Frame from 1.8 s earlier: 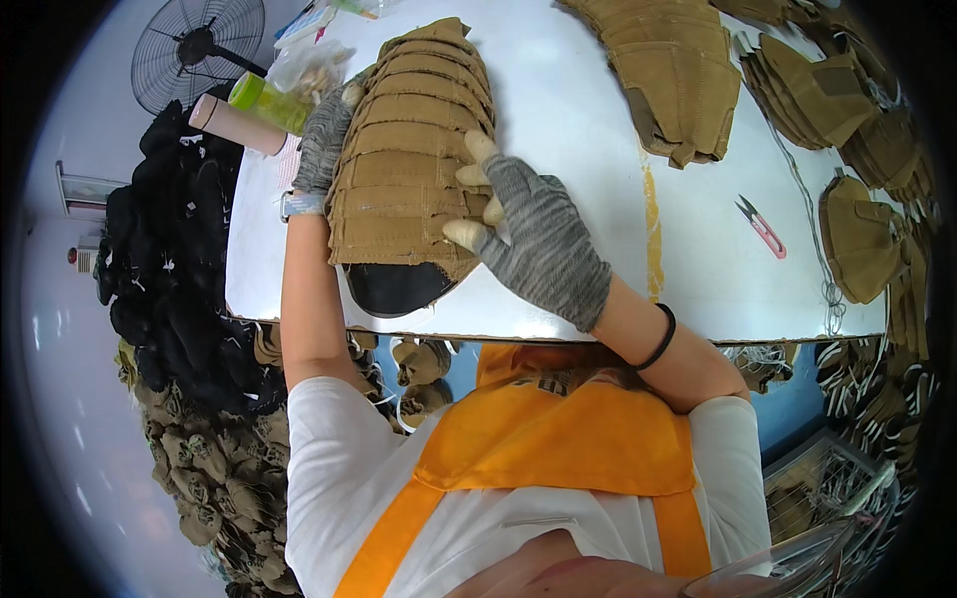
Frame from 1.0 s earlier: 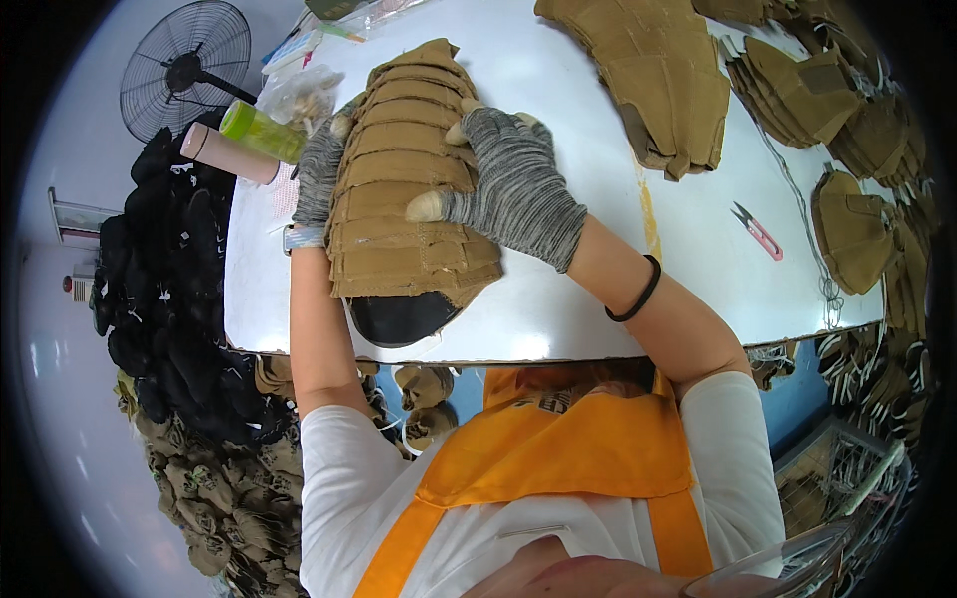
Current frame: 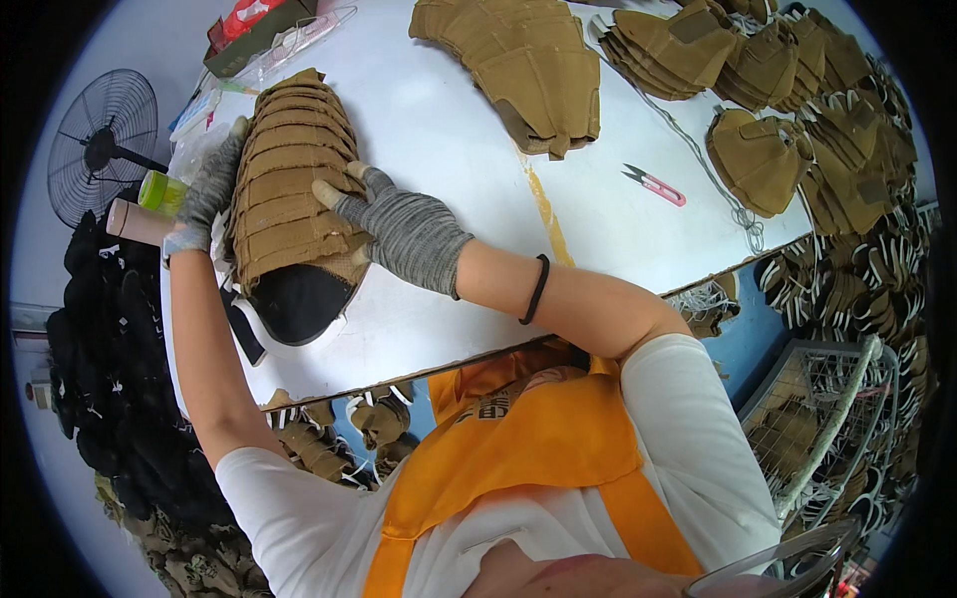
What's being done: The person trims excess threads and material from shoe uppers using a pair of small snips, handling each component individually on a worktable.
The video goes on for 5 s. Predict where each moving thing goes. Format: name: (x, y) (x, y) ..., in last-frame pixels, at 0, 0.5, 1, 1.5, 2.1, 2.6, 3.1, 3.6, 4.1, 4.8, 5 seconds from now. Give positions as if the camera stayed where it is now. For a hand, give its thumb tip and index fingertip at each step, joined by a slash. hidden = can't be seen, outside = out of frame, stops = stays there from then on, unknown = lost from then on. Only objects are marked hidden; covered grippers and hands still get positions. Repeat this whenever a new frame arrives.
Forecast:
pink thread snips: (655, 185) (655, 183) (699, 167) (699, 167) (699, 167) (699, 167) (699, 167) (699, 167) (699, 167) (685, 164) (681, 164)
tan shoe upper: (550, 99) (550, 99) (550, 99) (551, 89) (576, 171) (583, 216) (546, 198) (539, 215) (534, 200) (548, 216) (542, 208)
left hand: (248, 143)/(246, 126) (291, 97)/(289, 66) (538, 55)/(520, 20) (550, 43)/(525, 10) (547, 52)/(523, 19) (583, 179)/(580, 193) (569, 228)/(545, 183) (574, 238)/(557, 196) (582, 243)/(566, 208) (580, 246)/(562, 207) (570, 235)/(551, 196)
right hand: (363, 260)/(331, 196) (635, 199)/(647, 174) (561, 166)/(558, 167) (541, 110)/(547, 142) (605, 248)/(608, 249) (622, 313)/(629, 295) (683, 219)/(697, 184) (644, 210)/(637, 194) (646, 206)/(635, 189) (653, 201)/(658, 183) (684, 164)/(680, 151)

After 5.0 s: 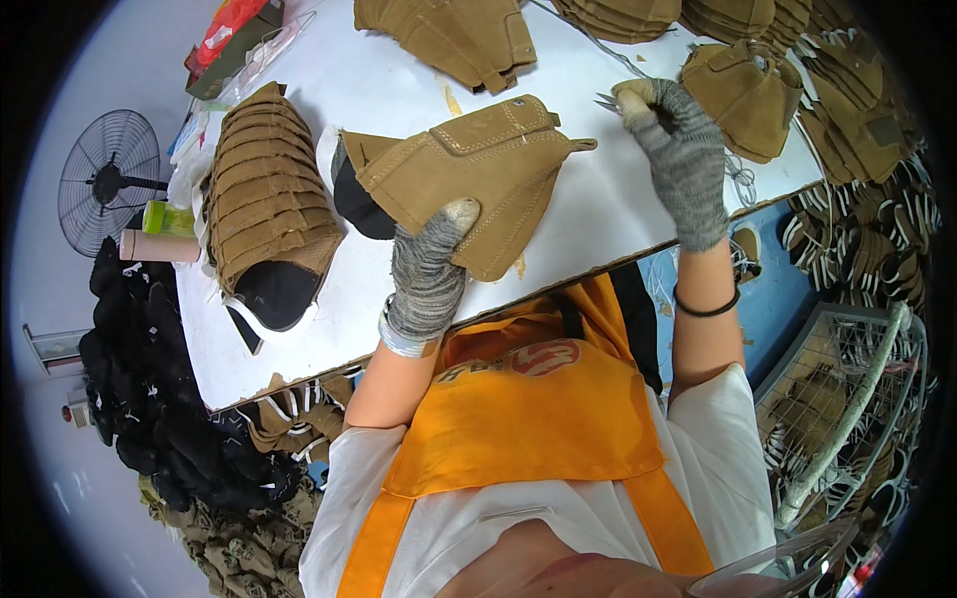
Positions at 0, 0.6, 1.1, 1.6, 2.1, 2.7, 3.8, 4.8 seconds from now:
pink thread snips: (616, 106) (628, 117) (596, 139) (577, 143) (578, 141) (575, 144) (571, 147) (634, 129)
tan shoe upper: (464, 179) (462, 171) (481, 168) (480, 173) (481, 175) (483, 176) (486, 176) (409, 116)
left hand: (464, 205)/(464, 166) (443, 201)/(456, 154) (453, 197)/(474, 152) (461, 204)/(484, 164) (471, 209)/(487, 165) (458, 204)/(482, 158) (460, 186)/(485, 143) (325, 154)/(362, 106)
right hand: (621, 106)/(621, 92) (638, 122)/(645, 121) (597, 140)/(581, 105) (574, 162)/(572, 114) (575, 160)/(578, 115) (574, 163)/(572, 116) (575, 165)/(566, 115) (642, 137)/(640, 113)

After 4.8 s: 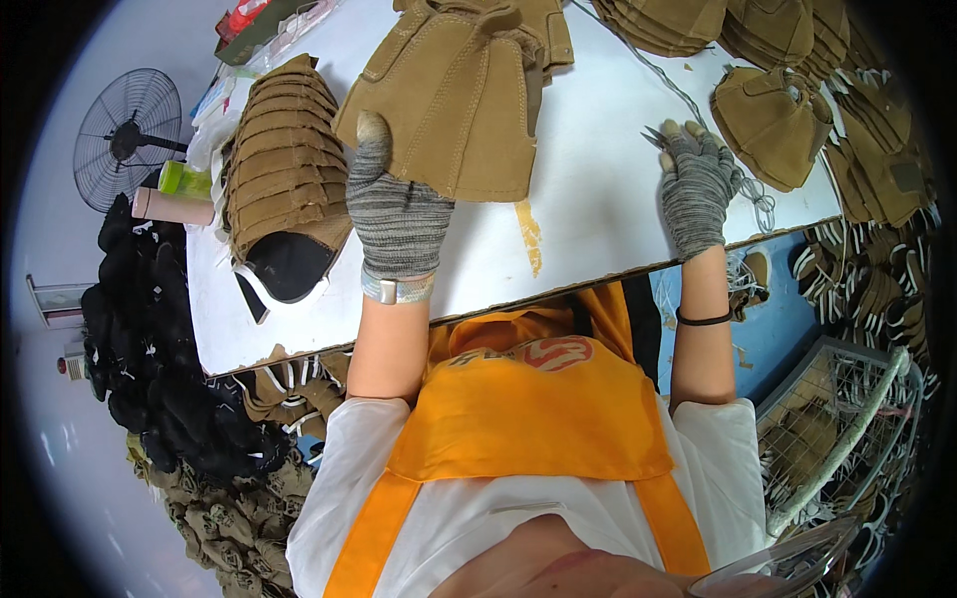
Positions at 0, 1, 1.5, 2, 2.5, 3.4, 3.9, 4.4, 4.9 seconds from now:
pink thread snips: (662, 144) (694, 157) stops
tan shoe upper: (446, 105) (463, 124) (430, 101) (436, 107) (447, 143) (471, 127) (439, 125) (430, 130) (456, 138)
left hand: (357, 133)/(399, 89) (428, 178)/(421, 111) (346, 156)/(385, 109) (353, 161)/(394, 109) (456, 208)/(432, 139) (423, 187)/(459, 131) (399, 184)/(423, 128) (402, 195)/(417, 128) (416, 202)/(421, 131)
right hand: (669, 152)/(670, 128) (558, 146)/(567, 81) (679, 81)/(612, 51) (559, 153)/(552, 134) (589, 133)/(553, 169) (561, 149)/(530, 124) (545, 175)/(521, 152) (537, 175)/(514, 168) (605, 134)/(573, 135)

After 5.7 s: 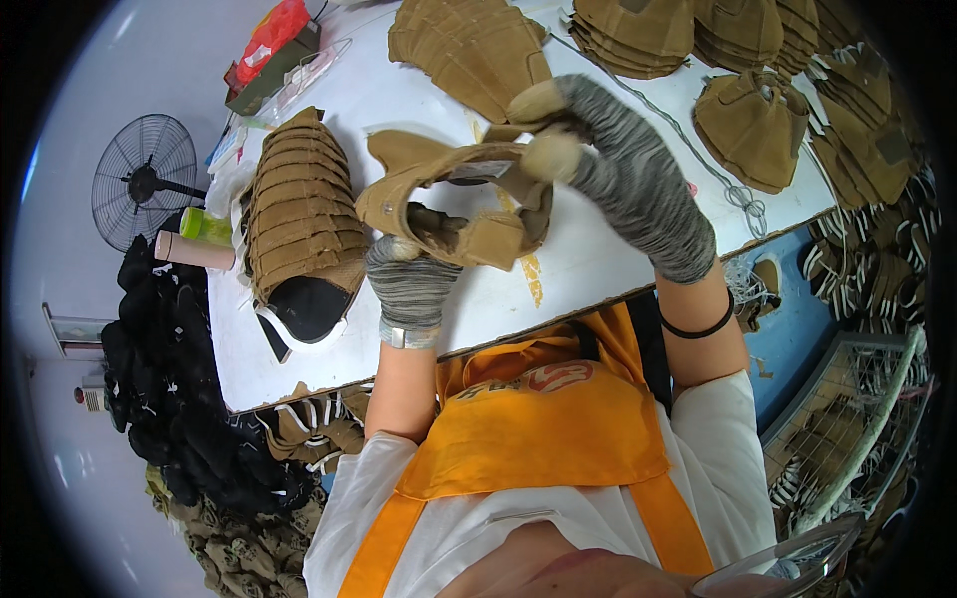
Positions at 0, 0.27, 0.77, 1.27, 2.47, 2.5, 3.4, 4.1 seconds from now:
tan shoe upper: (456, 197) (467, 223) (450, 199) (441, 185) (432, 178) (437, 181) (431, 224) (406, 232)
left hand: (432, 235)/(431, 201) (395, 242)/(423, 209) (379, 256)/(400, 183) (428, 241)/(428, 183) (363, 212)/(387, 182) (367, 211)/(390, 184) (427, 256)/(402, 209) (406, 251)/(405, 220)
right hand: (534, 137)/(527, 118) (528, 159)/(508, 143) (559, 151)/(556, 136) (598, 167)/(598, 150) (522, 164)/(497, 169) (521, 165)/(498, 171) (517, 207)/(512, 202) (536, 98)/(533, 102)

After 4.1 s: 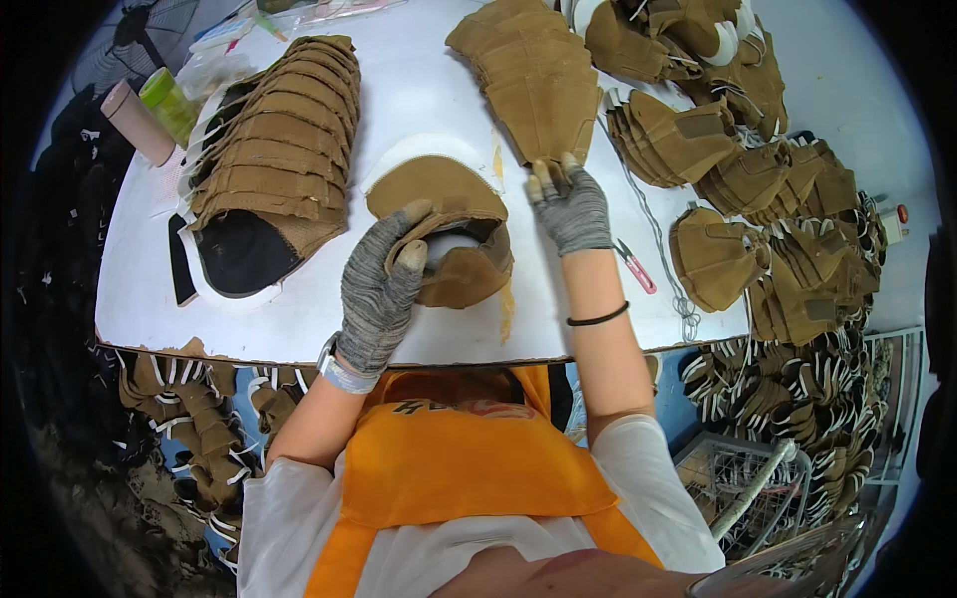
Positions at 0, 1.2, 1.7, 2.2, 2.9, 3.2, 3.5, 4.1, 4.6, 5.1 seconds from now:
tan shoe upper: (446, 227) (554, 277) stops
tan shoe upper: (546, 111) (549, 119) (596, 162) (662, 131) (679, 167) (700, 173) (703, 180) (665, 185) (663, 201) (671, 239)
left hand: (418, 243)/(419, 209) (549, 85)/(543, 62) (573, 81)/(561, 80) (623, 113)/(617, 102) (655, 168)/(639, 140) (628, 110)/(623, 116) (634, 176)/(629, 145) (651, 209)/(637, 174) (621, 235)/(620, 212) (615, 247)/(630, 220)
right hand: (566, 154)/(558, 155) (542, 162)/(554, 155) (606, 219)/(618, 212) (680, 226)/(727, 215) (706, 235)/(714, 208) (703, 246)/(735, 237) (711, 247)/(736, 237) (713, 243)/(701, 217) (672, 232)/(681, 215) (679, 237)/(689, 223)

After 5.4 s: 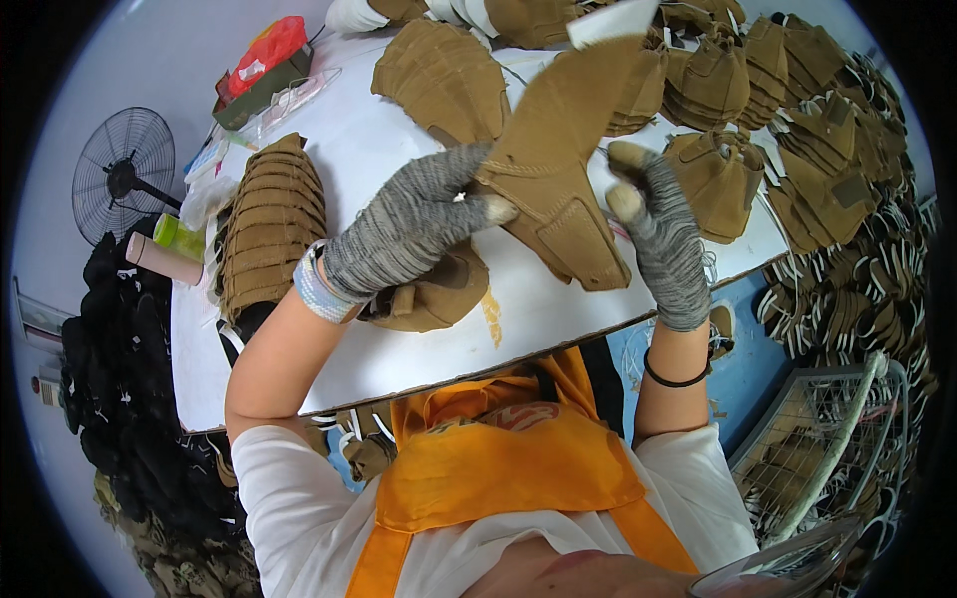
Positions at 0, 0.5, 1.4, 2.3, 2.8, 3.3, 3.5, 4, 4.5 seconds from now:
tan shoe upper: (556, 172) (518, 139) (534, 185) (523, 158) (529, 151) (505, 124) (480, 117) (495, 161) (525, 174)
left hand: (501, 212)/(514, 159) (500, 153)/(519, 114) (547, 145)/(508, 145) (539, 123)/(508, 113) (550, 124)/(511, 108) (465, 92)/(469, 83) (413, 92)/(427, 70) (412, 111)/(429, 86) (456, 105)/(436, 63)
right hand: (602, 198)/(614, 153) (554, 239)/(572, 164) (563, 197)/(552, 173) (542, 181)/(559, 163) (530, 196)/(539, 165) (529, 348)/(529, 335) (588, 240)/(579, 221) (598, 155)/(580, 136) (599, 166)/(587, 129)

